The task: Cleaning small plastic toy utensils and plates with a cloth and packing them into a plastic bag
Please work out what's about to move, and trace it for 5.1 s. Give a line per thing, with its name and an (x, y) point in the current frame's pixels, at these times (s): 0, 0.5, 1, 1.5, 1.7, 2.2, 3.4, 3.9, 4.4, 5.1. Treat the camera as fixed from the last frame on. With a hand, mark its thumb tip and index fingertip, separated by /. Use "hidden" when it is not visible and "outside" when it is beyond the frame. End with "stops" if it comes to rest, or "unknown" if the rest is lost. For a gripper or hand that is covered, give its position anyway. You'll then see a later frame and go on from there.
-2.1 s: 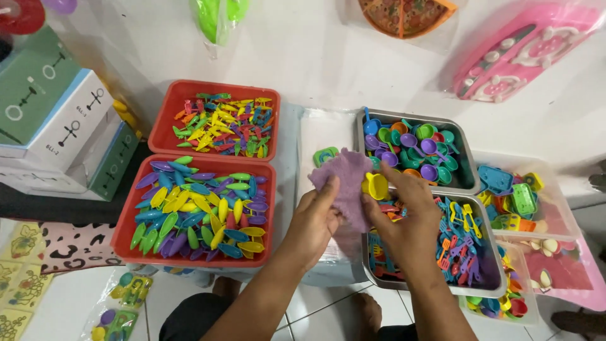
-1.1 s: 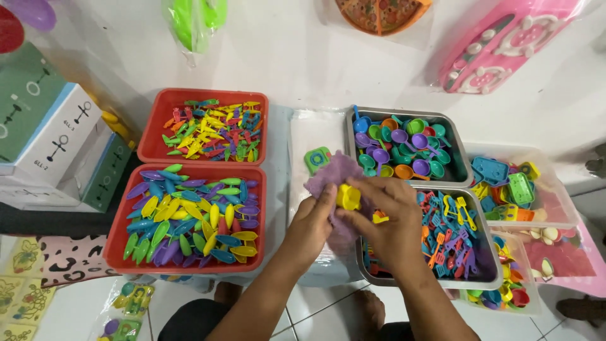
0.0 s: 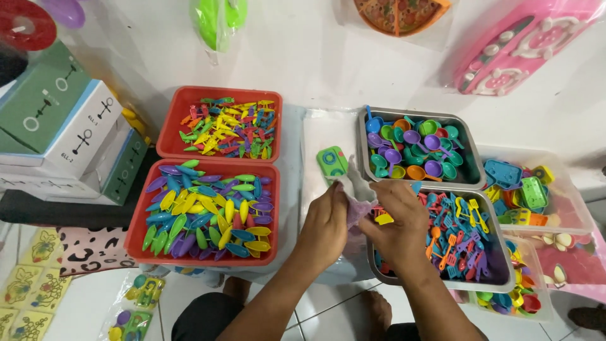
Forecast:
purple cloth: (356, 197) (349, 197) (359, 209) (359, 206) (363, 201) (348, 192) (346, 193) (341, 185) (344, 187) (336, 185)
yellow toy pot: (365, 199) (353, 213) (359, 216) (365, 219) (364, 210) (362, 189) (363, 184) (367, 178) (361, 195) (354, 187)
left hand: (344, 196)/(351, 194) (332, 184)/(339, 210) (345, 196)/(359, 198) (352, 189)/(352, 223) (359, 194)/(355, 221) (343, 196)/(343, 190) (352, 193)/(350, 209) (351, 188)/(344, 176) (344, 193)/(338, 178) (345, 184)/(345, 192)
right hand: (352, 206)/(360, 187) (345, 225)/(352, 190) (346, 220)/(369, 185) (369, 198)/(372, 195) (379, 188)/(381, 188) (364, 196)/(363, 186) (360, 202)/(366, 178) (372, 195)/(381, 173) (353, 205)/(360, 177) (351, 202)/(357, 177)

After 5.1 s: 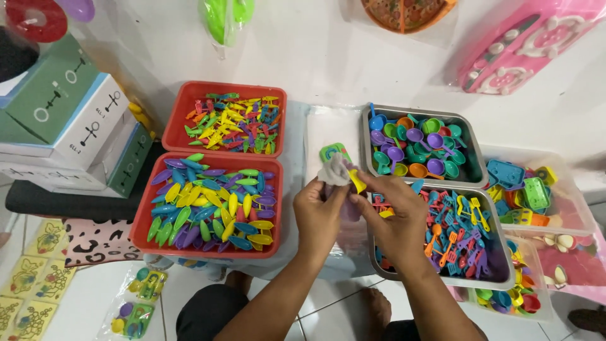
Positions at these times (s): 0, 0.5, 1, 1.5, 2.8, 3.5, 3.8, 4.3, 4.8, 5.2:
purple cloth: (338, 180) (311, 155) (292, 159) (308, 163) (348, 178) (348, 175) (335, 168) (337, 168) (358, 175) (361, 194)
yellow toy pot: (357, 181) (395, 157) (335, 194) (340, 190) stops
teal toy frying pan: hidden hidden hidden hidden hidden (362, 178) (347, 176) (354, 169) (362, 182) (369, 192)
left hand: (347, 179)/(347, 187) (304, 156)/(304, 140) (316, 158)/(295, 153) (306, 152)/(302, 154) (335, 156)/(339, 155) (364, 183)/(360, 179) (346, 173)/(339, 169) (284, 146)/(331, 151) (348, 176)/(355, 167) (351, 191)/(354, 185)
right hand: (353, 196)/(359, 171) (394, 168)/(403, 147) (345, 187)/(344, 182) (437, 147)/(438, 140) (395, 161)/(404, 158) (364, 187)/(376, 178) (355, 199)/(351, 191) (363, 191)/(359, 183) (365, 194)/(359, 194) (377, 206)/(370, 207)

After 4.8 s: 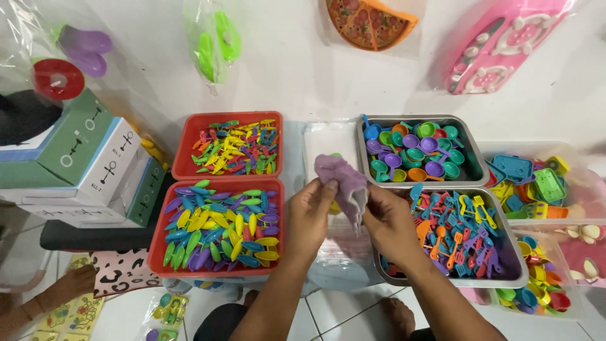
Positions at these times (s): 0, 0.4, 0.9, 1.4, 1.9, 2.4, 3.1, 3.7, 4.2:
purple cloth: (345, 187) (350, 204) (344, 192) (350, 187) (337, 187) (352, 211) (338, 188) (344, 190) (363, 206)
teal toy frying pan: (349, 192) (356, 201) (358, 202) (345, 183) (344, 190) (342, 187) (339, 182) (356, 183) (374, 179)
left hand: (335, 189)/(341, 180) (339, 202)/(342, 196) (344, 192)/(339, 188) (338, 190)/(347, 199) (332, 189)/(335, 191) (345, 201)/(352, 199) (331, 183)/(340, 200) (343, 187)/(341, 204) (360, 204)/(352, 222)
right hand: (353, 204)/(347, 204) (365, 214)/(359, 215) (363, 208)/(353, 207) (357, 207)/(347, 198) (357, 204)/(347, 204) (368, 214)/(367, 223) (354, 204)/(341, 201) (361, 194)/(360, 178) (377, 180)/(374, 173)

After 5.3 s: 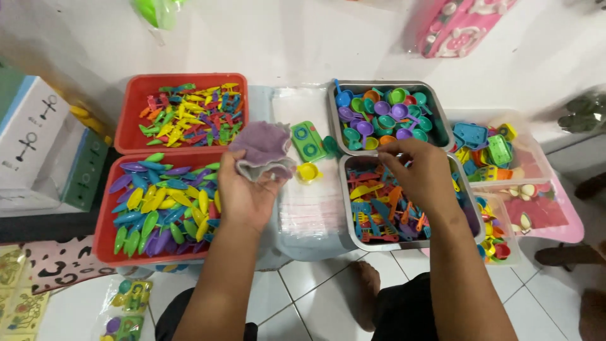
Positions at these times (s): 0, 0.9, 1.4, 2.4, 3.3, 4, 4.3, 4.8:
purple cloth: (262, 152) (283, 147) (321, 161) (315, 161) (329, 180) (335, 188) (337, 185) (333, 181)
orange toy utensil set: hidden (410, 169) (344, 163) (355, 185) (346, 182) hidden hidden hidden
left hand: (243, 143)/(251, 143) (270, 161)/(271, 149) (336, 166)/(331, 174) (321, 163)/(321, 178) (317, 172)/(335, 185) (333, 180)/(328, 190) (336, 191)/(333, 182) (327, 185)/(332, 184)
right hand: (380, 162)/(378, 153) (407, 178)/(408, 170) (358, 151)/(357, 152) (365, 180)/(363, 170) (350, 177)/(351, 156) (347, 167)/(343, 160) (350, 162)/(346, 157) (345, 167)/(343, 163)

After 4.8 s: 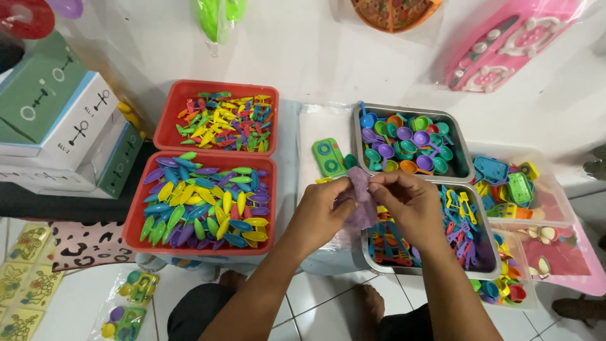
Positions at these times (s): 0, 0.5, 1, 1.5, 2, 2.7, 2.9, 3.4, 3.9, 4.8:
purple cloth: (360, 199) (358, 205) (364, 193) (355, 188) (344, 169) (356, 198) (351, 197) (359, 190) (347, 189) (343, 187)
orange toy utensil set: hidden hidden (391, 218) (376, 198) (408, 156) (370, 169) (366, 170) (388, 164) (375, 162) (365, 187)
left hand: (354, 203)/(359, 202) (354, 192)/(348, 205) (363, 192)/(356, 204) (358, 187)/(356, 194) (334, 173)/(338, 164) (348, 194)/(351, 205) (342, 194)/(347, 200) (351, 184)/(357, 175) (346, 173)/(351, 183) (350, 182)/(345, 189)
right hand: (371, 188)/(370, 184) (375, 193)/(364, 180) (391, 189)/(383, 185) (375, 197)/(369, 191) (423, 163)/(428, 163) (374, 181)/(381, 175) (370, 183)/(376, 175) (402, 171)/(407, 169) (370, 188)/(370, 187) (375, 185)/(381, 159)

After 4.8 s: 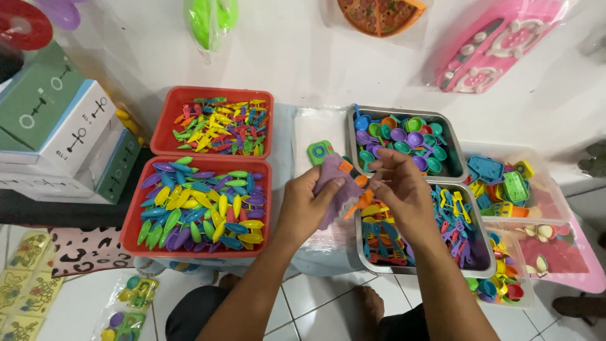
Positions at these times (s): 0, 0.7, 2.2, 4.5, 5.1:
purple cloth: (336, 188) (337, 196) (311, 184) (356, 186) (381, 187)
orange toy utensil set: (358, 188) (367, 196) (365, 168) (345, 160) (345, 160)
left hand: (342, 183)/(338, 190) (348, 189)/(341, 199) (326, 176)/(319, 182) unknown
right hand: (368, 185)/(374, 159) (372, 188)/(369, 183) (384, 167)/(398, 165) (371, 181)/(364, 178) (396, 179)/(387, 177)

